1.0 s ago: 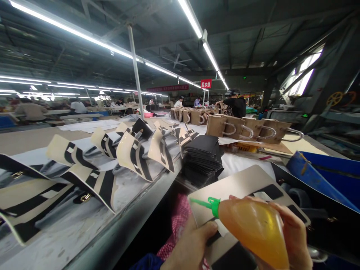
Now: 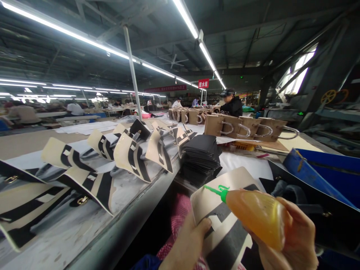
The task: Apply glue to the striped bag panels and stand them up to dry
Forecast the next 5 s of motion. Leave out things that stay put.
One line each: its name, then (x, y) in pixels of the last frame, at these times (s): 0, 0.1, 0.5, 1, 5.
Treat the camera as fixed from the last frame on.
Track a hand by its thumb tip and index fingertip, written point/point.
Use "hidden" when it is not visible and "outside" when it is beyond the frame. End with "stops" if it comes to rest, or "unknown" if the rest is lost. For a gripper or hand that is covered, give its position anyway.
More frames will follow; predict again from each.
amber glue bottle with green nozzle: (254, 214) (253, 222) (255, 220) (257, 218) (279, 224)
beige and black striped bag panel: hidden (229, 221) (236, 216) (228, 221) hidden

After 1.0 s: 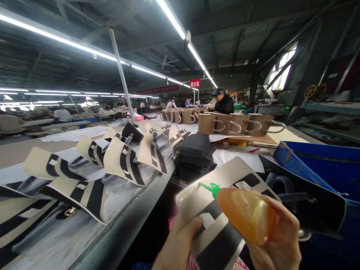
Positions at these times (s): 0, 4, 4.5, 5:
amber glue bottle with green nozzle: (245, 212) (268, 216) (293, 211) outside
beige and black striped bag panel: (220, 218) hidden hidden (226, 176)
right hand: (247, 224)/(264, 206) (255, 221)/(288, 208) (278, 211)/(319, 209) outside

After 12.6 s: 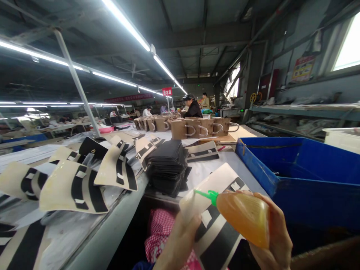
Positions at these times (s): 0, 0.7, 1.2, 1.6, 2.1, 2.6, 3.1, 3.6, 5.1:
amber glue bottle with green nozzle: (243, 214) (244, 212) (252, 197) (250, 209) (258, 202) (260, 200) (267, 192) hidden (284, 200)
beige and black striped bag panel: (217, 218) (213, 219) (209, 220) (209, 220) (207, 221) (205, 222) (206, 219) (208, 222) (202, 217)
left hand: (201, 211)/(201, 196) (198, 211)/(200, 199) (192, 210)/(191, 199) (191, 213)/(193, 202) (186, 214)/(185, 201) (179, 214)/(179, 199) (180, 219)/(182, 202) (182, 215)/(175, 192) (179, 212)/(177, 193)
right hand: (239, 212)/(252, 191) (239, 215)/(257, 196) (242, 201)/(266, 186) (242, 208)/(265, 190) (248, 212)/(277, 199) (250, 201)/(276, 189) (256, 198)/(282, 188) unknown

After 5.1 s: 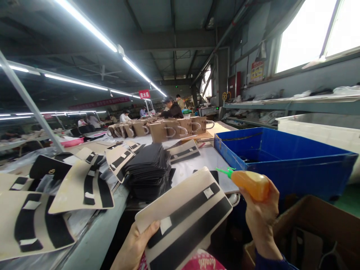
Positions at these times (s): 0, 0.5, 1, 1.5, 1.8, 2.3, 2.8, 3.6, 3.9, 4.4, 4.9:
amber glue bottle with green nozzle: (249, 184) (272, 197) (215, 187) (222, 188) (233, 181) (204, 176) (175, 200) (171, 220) (171, 220) (170, 222) (162, 242)
beige and black striped bag panel: (183, 218) (190, 164) (185, 171) (187, 167) stops
beige and black striped bag panel: (214, 177) (214, 177) (214, 177) (214, 177) (214, 177) (196, 206) outside outside outside outside (144, 258)
left hand: (159, 220)/(157, 200) (177, 162)/(177, 161) (181, 174)/(179, 173) unknown
right hand: (239, 185)/(263, 178) (271, 195)/(268, 190) (219, 188)/(212, 180) (224, 189)/(220, 177) (236, 182)/(227, 174) (208, 177)/(202, 165) (177, 200)/(172, 196) (173, 218)/(170, 215) (173, 221)/(170, 217) (171, 222)/(168, 219) (157, 263)/(169, 210)

